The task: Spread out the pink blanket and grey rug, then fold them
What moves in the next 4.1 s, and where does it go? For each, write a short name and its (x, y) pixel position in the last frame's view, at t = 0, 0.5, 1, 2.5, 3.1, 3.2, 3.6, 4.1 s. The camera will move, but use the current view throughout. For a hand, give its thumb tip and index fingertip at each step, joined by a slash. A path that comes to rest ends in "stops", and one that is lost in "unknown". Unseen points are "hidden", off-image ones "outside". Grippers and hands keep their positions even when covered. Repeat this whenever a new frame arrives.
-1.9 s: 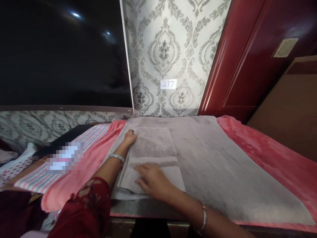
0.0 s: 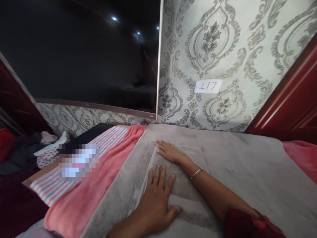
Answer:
left hand: (180, 212)/(175, 177) outside/(173, 209) outside/(170, 211) (163, 218)/(162, 190) (158, 210)/(156, 184) (150, 200)/(145, 176) (146, 183)/(139, 181) unknown
right hand: (157, 151)/(154, 144) (158, 152)/(155, 144) (166, 166)/(162, 152) (160, 159)/(158, 149) (176, 194)/(173, 171) (177, 193)/(173, 171) (177, 192)/(173, 173) (179, 191)/(174, 172)

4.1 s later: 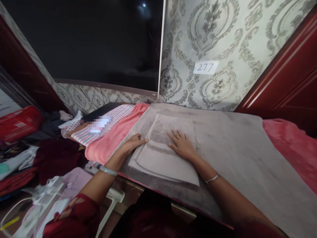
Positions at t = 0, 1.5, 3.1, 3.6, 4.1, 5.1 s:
small folded grey towel: hidden (180, 147) hidden (177, 156) (173, 155) (179, 154)
right hand: (169, 144)/(167, 135) (205, 137)/(198, 135) unknown

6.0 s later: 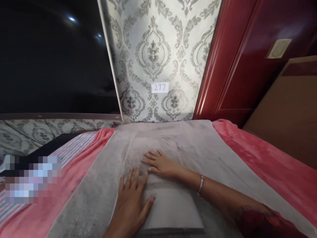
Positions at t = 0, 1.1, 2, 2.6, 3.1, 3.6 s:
small folded grey towel: (158, 180) (158, 180) (158, 180) (155, 173) (156, 173) (158, 175)
left hand: (150, 198)/(148, 175) (153, 210)/(153, 183) (147, 212)/(147, 186) (129, 182)/(125, 171) (127, 169)/(129, 170) (130, 167)/(137, 164)
right hand: (147, 169)/(140, 159) (144, 153)/(138, 147) (143, 147)/(143, 138) (185, 165)/(184, 155) (184, 166)/(181, 160) (182, 168)/(180, 160)

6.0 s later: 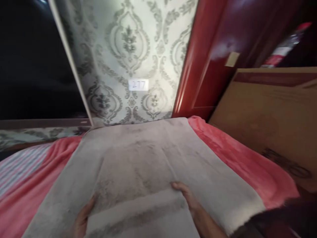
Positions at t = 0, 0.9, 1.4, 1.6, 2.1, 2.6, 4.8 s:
small folded grey towel: (138, 195) outside hidden hidden hidden hidden hidden
left hand: (99, 197)/(108, 189) (256, 144)/(251, 136) outside outside outside outside unknown

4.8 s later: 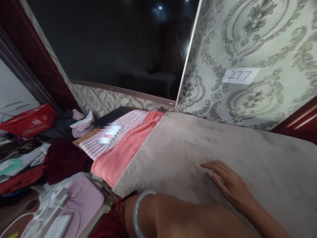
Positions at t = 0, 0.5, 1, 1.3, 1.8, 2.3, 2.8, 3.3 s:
large grey rug: (213, 169) (213, 169) (213, 169) (213, 169) (220, 151) (218, 153) (226, 164) (228, 169)
right hand: (209, 173)/(201, 168) (194, 161)/(189, 160) (195, 161)/(189, 160) (194, 160)/(188, 159) stops

